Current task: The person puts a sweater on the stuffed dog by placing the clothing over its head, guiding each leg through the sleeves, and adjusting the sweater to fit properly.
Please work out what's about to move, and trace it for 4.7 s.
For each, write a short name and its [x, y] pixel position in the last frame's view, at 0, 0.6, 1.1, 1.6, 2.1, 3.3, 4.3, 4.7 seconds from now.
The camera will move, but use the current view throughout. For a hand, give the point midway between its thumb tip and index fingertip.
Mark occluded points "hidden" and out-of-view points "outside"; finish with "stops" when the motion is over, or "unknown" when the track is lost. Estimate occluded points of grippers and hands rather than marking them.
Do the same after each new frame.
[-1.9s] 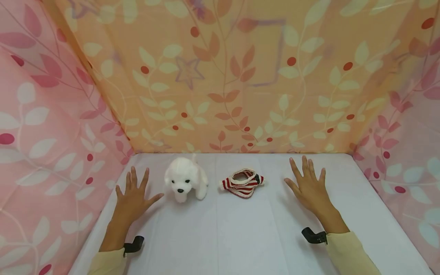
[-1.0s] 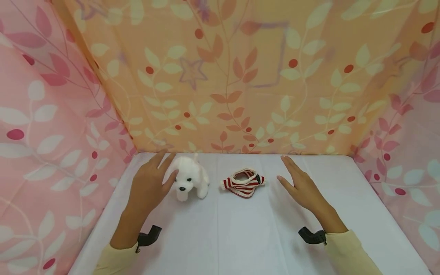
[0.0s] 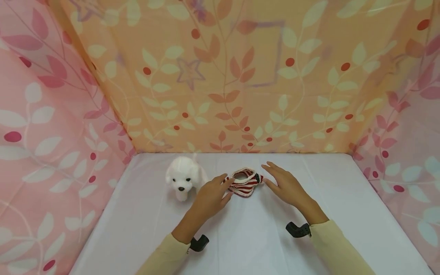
red and white striped sweater: [244, 183] [244, 183] [243, 183] [244, 179] [236, 173] [185, 165] [180, 168] [180, 167]
left hand: [232, 188] [232, 182] [230, 180] [232, 176] [224, 167] [167, 154] [161, 157] [154, 152]
right hand: [263, 174] [255, 177] [256, 178] [256, 172] [250, 167] [200, 157] [189, 157] [197, 147]

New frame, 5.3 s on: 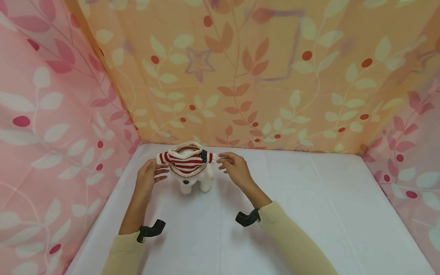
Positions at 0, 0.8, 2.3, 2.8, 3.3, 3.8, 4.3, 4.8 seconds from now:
red and white striped sweater: [186, 161] [187, 161] [190, 169] [189, 168] [192, 176] stops
left hand: [158, 160] [170, 163] [174, 174] [178, 178] [182, 182] [176, 180] [154, 154] [181, 156]
right hand: [218, 157] [205, 165] [208, 173] [203, 176] [205, 183] [210, 176] [215, 152] [193, 157]

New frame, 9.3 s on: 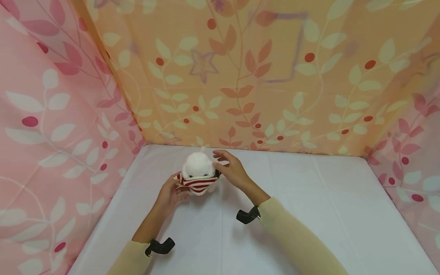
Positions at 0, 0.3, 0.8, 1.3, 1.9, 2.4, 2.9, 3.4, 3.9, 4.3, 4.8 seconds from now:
white stuffed dog: [199, 171] [199, 171] [197, 171] [199, 174] [198, 172] [199, 172] [207, 175] [219, 181] [237, 191] stops
red and white striped sweater: [199, 184] [198, 184] [195, 184] [200, 191] [200, 189] [203, 188] [208, 187] [220, 179] [237, 179] stops
left hand: [180, 177] [184, 186] [199, 195] [201, 205] [185, 187] [191, 180] [200, 180] [212, 187] [225, 190] stops
right hand: [211, 158] [200, 160] [195, 162] [199, 160] [210, 164] [209, 176] [214, 176] [227, 181] [246, 186] [250, 191] [258, 189]

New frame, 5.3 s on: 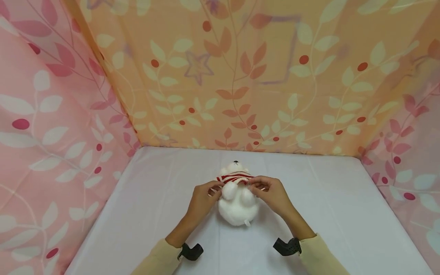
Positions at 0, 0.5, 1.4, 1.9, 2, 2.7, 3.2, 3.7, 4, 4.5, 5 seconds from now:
left hand: [223, 190] [226, 187] [220, 180] [219, 177] [220, 179] [221, 190] [224, 189] [225, 182] [226, 184] [227, 187] [228, 192]
right hand: [247, 187] [239, 190] [228, 193] [228, 192] [228, 192] [231, 183] [233, 183] [232, 185] [232, 185] stops

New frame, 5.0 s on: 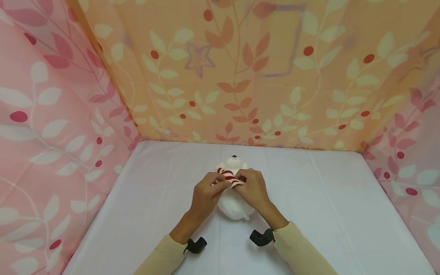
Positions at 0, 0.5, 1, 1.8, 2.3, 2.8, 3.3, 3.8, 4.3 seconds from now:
left hand: [229, 187] [233, 196] [222, 184] [219, 179] [224, 178] [214, 180] [215, 181] [214, 180] [211, 178]
right hand: [232, 183] [236, 183] [237, 179] [235, 179] [238, 179] [235, 182] [233, 187] [244, 190] [249, 186]

